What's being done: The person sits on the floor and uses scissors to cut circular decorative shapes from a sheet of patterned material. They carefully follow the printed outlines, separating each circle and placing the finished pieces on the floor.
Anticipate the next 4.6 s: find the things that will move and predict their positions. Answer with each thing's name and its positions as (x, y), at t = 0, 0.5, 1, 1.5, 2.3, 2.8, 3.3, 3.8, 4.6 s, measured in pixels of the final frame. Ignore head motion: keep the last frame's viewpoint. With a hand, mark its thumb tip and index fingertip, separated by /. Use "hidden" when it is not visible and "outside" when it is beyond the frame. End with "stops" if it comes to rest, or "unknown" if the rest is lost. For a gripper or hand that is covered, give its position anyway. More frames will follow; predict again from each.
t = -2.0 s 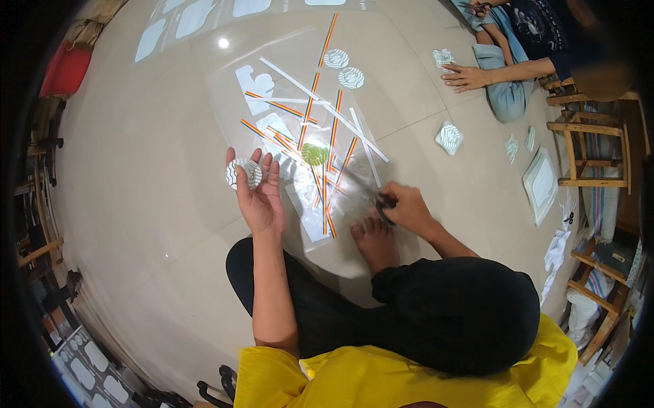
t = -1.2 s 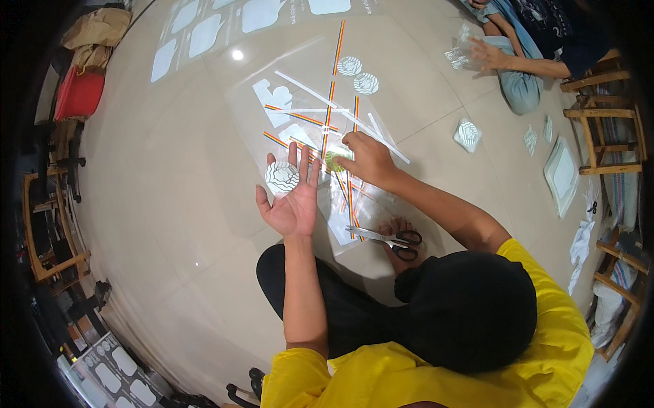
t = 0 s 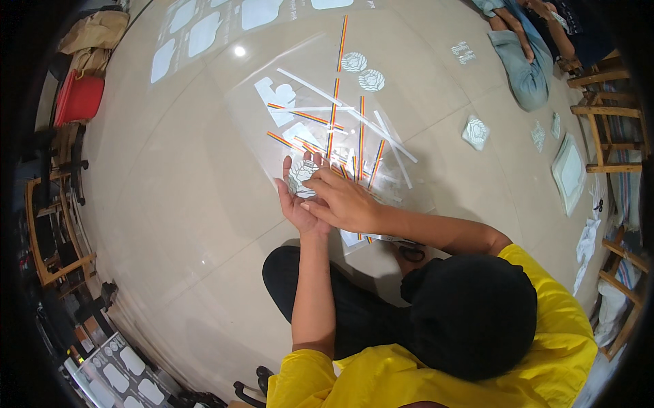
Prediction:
round patterned cutout: (304, 177) (309, 182) (371, 183) (479, 119) (473, 128) (490, 132) (475, 134) (473, 126) (475, 132)
left hand: (275, 182)/(290, 158) (293, 176)/(297, 162) (375, 192)/(360, 161) (371, 187)/(364, 165) (372, 187)/(363, 165) (373, 187)/(365, 167) (371, 189)/(364, 167) (372, 189)/(365, 167) (368, 184)/(361, 166)
right hand: (315, 201)/(311, 182) (330, 170)/(327, 179) (365, 169)/(360, 160) (481, 113)/(483, 108) (479, 125)/(473, 113) (494, 136)/(494, 131) (473, 149)/(489, 146) (471, 146)/(477, 105) (366, 91)/(383, 74)

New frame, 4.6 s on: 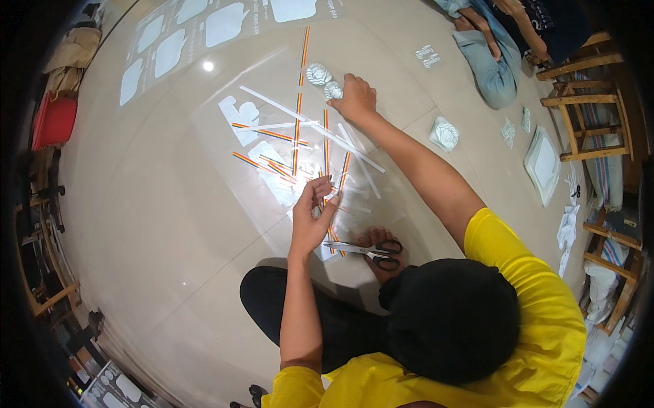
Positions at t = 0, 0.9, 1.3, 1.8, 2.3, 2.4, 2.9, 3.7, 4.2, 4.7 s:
black-handled scissors: (368, 251) (367, 251) (369, 250) (382, 259) (373, 233) (368, 234) (360, 231) (362, 230) (363, 231) (360, 222)
clear sheet with two patterned circles: (326, 83) (283, 196) (285, 196) (283, 194) (286, 189) (287, 189) (290, 193) (291, 193) (293, 193) (298, 195)
left hand: (337, 199)/(328, 180) (286, 185)/(288, 176) (295, 186)/(286, 169) (289, 185)/(284, 168) (288, 185)/(283, 170) (289, 185)/(284, 170) (294, 182)/(291, 168) (295, 184)/(295, 170) (296, 183)/(296, 168) (302, 182)/(301, 169)
right hand: (330, 103)/(347, 84) (372, 250)/(374, 233) (392, 263)/(385, 245) (396, 268)/(381, 256) (367, 247)/(366, 233) (364, 250)/(363, 235) (354, 246)/(355, 232) (355, 242)/(357, 230) (356, 241)/(358, 230) (354, 235)/(356, 224)

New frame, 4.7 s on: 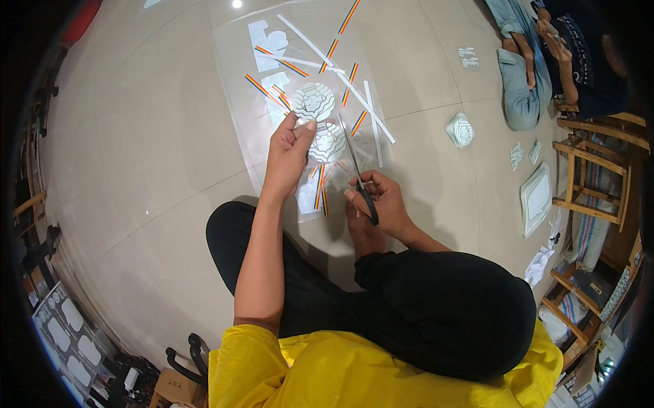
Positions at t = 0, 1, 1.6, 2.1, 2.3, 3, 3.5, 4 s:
black-handled scissors: (360, 182) (360, 175) (360, 165) (364, 159) (363, 157) (361, 145) (362, 137) (361, 132)
clear sheet with two patterned circles: (320, 122) (324, 124) (329, 127) (332, 130) (332, 131) (335, 133) (332, 135) (335, 139)
left hand: (316, 120)/(316, 109) (320, 126)/(322, 113) (325, 127)/(326, 111) (327, 128)/(330, 116) (329, 129)/(331, 119) (333, 135)/(335, 126) (330, 137)/(332, 129) (333, 142)/(336, 134)
right hand: (348, 194)/(352, 184) (348, 186)/(352, 177) (348, 175)/(353, 167) (350, 168)/(354, 158) (349, 167)/(354, 156) (353, 156)/(354, 148) (352, 148)/(353, 142) (350, 144)/(352, 138)

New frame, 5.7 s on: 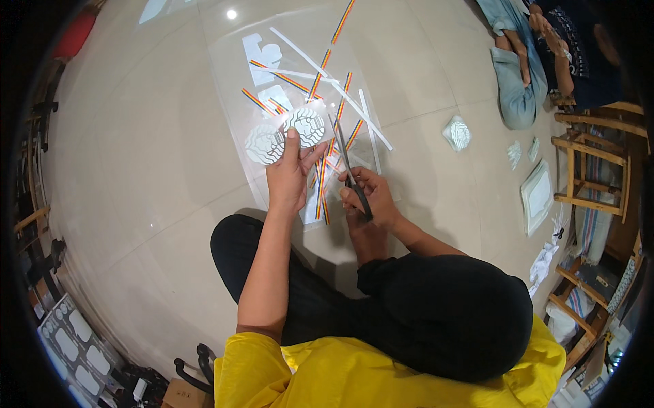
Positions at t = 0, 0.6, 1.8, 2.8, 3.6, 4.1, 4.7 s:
black-handled scissors: (349, 177) (346, 176) (347, 174) (348, 174) (348, 165) (360, 148) (360, 123)
clear sheet with two patterned circles: (285, 136) (288, 137) (288, 137) (289, 137) (295, 138) (301, 140) (334, 147)
left hand: (293, 130)/(299, 124) (295, 132)/(302, 128) (297, 131)/(305, 129) (297, 131)/(304, 126) (304, 133)/(312, 131) (311, 136)/(318, 135) (337, 151)/(338, 148)
right hand: (340, 191)/(341, 178) (335, 189)/(338, 175) (337, 189)/(339, 177) (337, 186)/(340, 175) (337, 173)/(339, 166) (346, 154)/(348, 148) (343, 139)/(348, 123)

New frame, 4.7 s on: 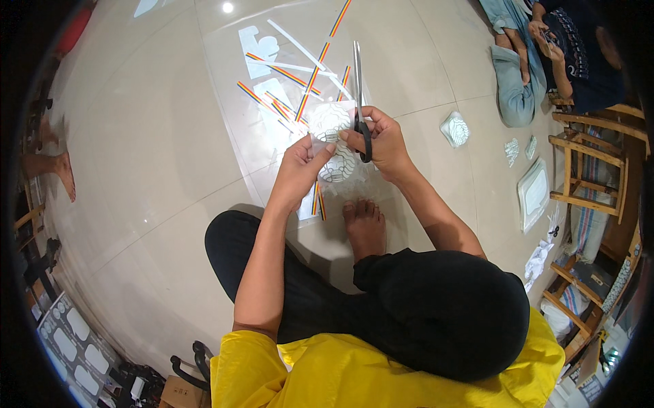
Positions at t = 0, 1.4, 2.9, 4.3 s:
black-handled scissors: (360, 117) (351, 185) (350, 177) (351, 172)
clear sheet with two patterned circles: (332, 142) (297, 119) (306, 125) (314, 128)
left hand: (335, 146)/(336, 142) (296, 123)/(299, 121) (306, 129)/(306, 118) (314, 133)/(311, 120)
right hand: (342, 134)/(347, 118) (341, 196)/(342, 183) (340, 190)/(341, 181) (340, 183)/(342, 175)

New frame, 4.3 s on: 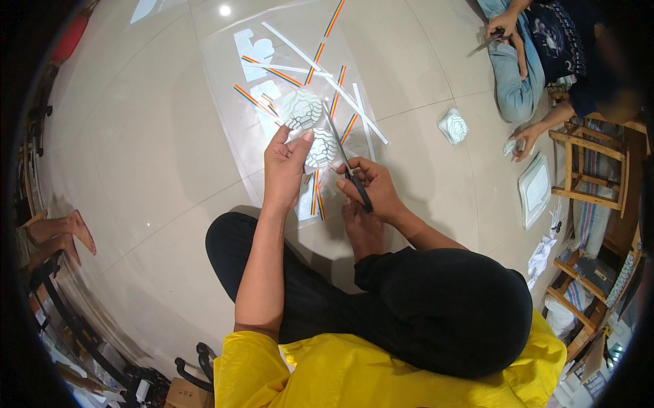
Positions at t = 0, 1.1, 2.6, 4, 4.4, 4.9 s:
black-handled scissors: (348, 171) (349, 166) (351, 146) (362, 121) (363, 162) (335, 193)
clear sheet with two patterned circles: (311, 129) (315, 131) (325, 138) (323, 147) (297, 120) (296, 121)
left hand: (310, 134)/(307, 120) (316, 135)/(314, 123) (327, 144)/(326, 126) (306, 136)/(324, 122) (284, 127)/(297, 109) (275, 130)/(293, 108)
right hand: (338, 182)/(339, 174) (337, 175)/(340, 167) (343, 158)/(344, 146) (356, 146)/(350, 127) (347, 174)/(352, 161) (328, 211)/(327, 196)

